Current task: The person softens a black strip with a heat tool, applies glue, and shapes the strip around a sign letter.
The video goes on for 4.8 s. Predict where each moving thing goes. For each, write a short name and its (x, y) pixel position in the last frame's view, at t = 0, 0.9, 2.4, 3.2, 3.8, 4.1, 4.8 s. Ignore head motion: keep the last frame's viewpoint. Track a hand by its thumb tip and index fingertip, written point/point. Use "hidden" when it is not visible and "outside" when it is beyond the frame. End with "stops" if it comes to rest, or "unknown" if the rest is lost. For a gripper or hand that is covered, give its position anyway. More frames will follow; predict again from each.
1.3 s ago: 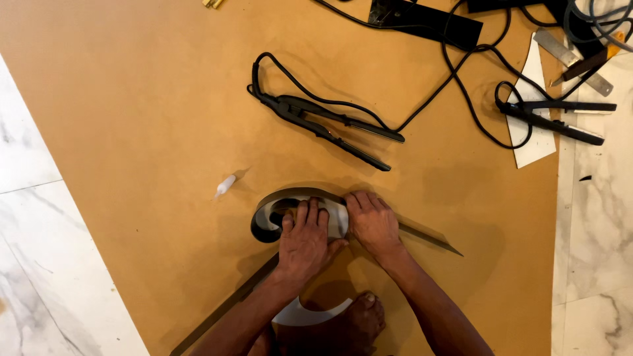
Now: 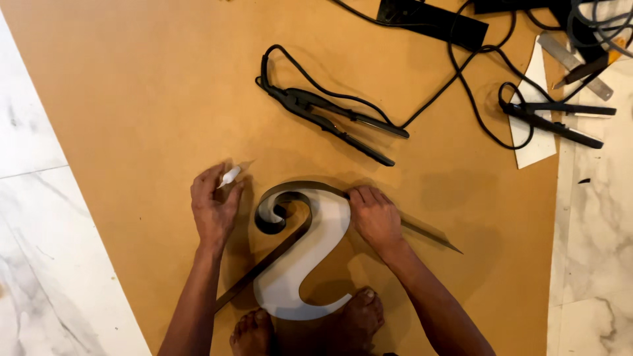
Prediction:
small white glue bottle: (230, 176) (336, 252) (338, 216) (341, 229) (238, 153) (241, 152) (246, 154)
left hand: (244, 186)/(220, 165) (340, 258)/(327, 267) (338, 213)/(342, 212) (340, 226)/(344, 224) (246, 159)/(238, 153) (250, 155)/(241, 146) (250, 180)/(230, 166)

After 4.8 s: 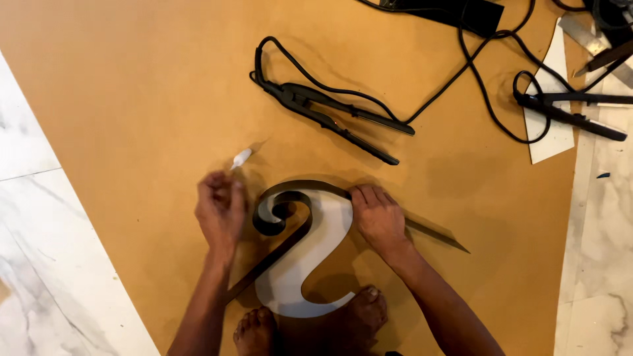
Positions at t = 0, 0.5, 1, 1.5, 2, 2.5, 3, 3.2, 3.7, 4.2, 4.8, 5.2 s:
left hand: (246, 183)/(225, 169) (303, 189)/(273, 172) (304, 189)/(274, 173) (305, 188)/(274, 172) (304, 188)/(274, 173) (313, 187)/(315, 183) (313, 186)/(314, 184) (313, 186)/(313, 185) (312, 186)/(304, 175) (315, 191)/(315, 189) (323, 195)/(324, 195) (304, 191)/(306, 189)

